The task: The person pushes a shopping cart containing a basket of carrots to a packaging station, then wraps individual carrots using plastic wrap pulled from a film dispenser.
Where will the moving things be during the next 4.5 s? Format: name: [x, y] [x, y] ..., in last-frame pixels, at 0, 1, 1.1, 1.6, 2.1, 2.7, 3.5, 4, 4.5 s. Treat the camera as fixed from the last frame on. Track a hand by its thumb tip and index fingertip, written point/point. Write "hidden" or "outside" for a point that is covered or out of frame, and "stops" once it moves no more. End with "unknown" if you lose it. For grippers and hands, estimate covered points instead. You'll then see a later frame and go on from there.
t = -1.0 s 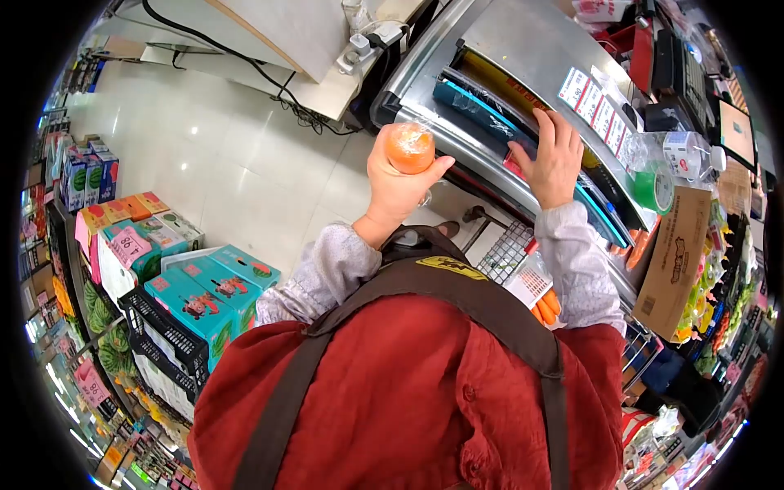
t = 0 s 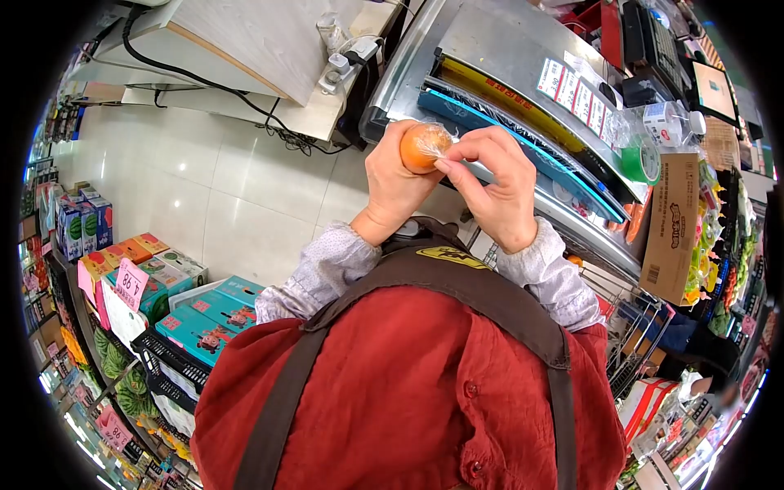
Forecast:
carrot in clear plastic wrap: [424, 148] [469, 198] [469, 192] [456, 173] [468, 202] [453, 196] [450, 174] [442, 153] [436, 129]
left hand: [449, 157]/[420, 129] [483, 217]/[481, 165] [488, 214]/[483, 142] [484, 204]/[472, 151] [484, 229]/[479, 176] [486, 239]/[476, 172] [441, 146]/[453, 124] [428, 111]/[442, 100] [423, 77]/[429, 82]
right hand: [444, 164]/[456, 158] [511, 135]/[512, 142] [489, 140]/[492, 147] [510, 152]/[508, 148] [508, 186]/[519, 182] [486, 176]/[482, 199] [469, 179]/[481, 139] [505, 158]/[492, 141] [488, 182]/[485, 174]

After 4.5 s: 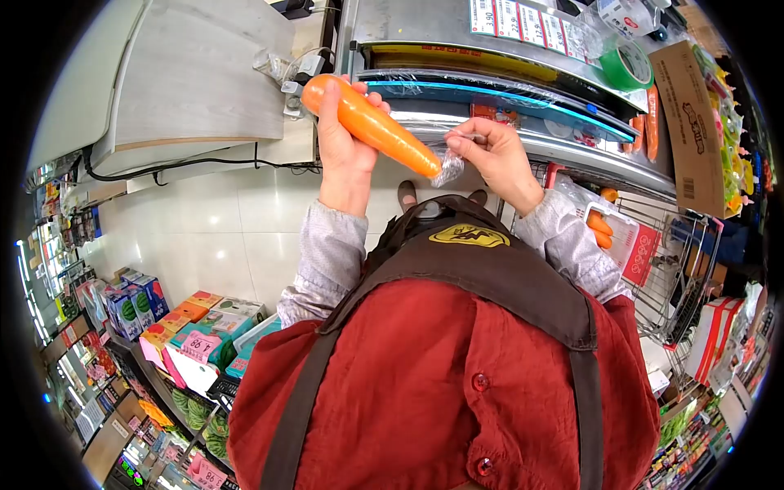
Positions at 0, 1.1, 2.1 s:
carrot in clear plastic wrap: [370, 124] [450, 122] [642, 202]
left hand: [331, 83]/[347, 81] [448, 75]/[469, 70] [665, 183]/[656, 184]
right hand: [446, 152]/[443, 145] [475, 189]/[465, 191] [618, 230]/[626, 215]

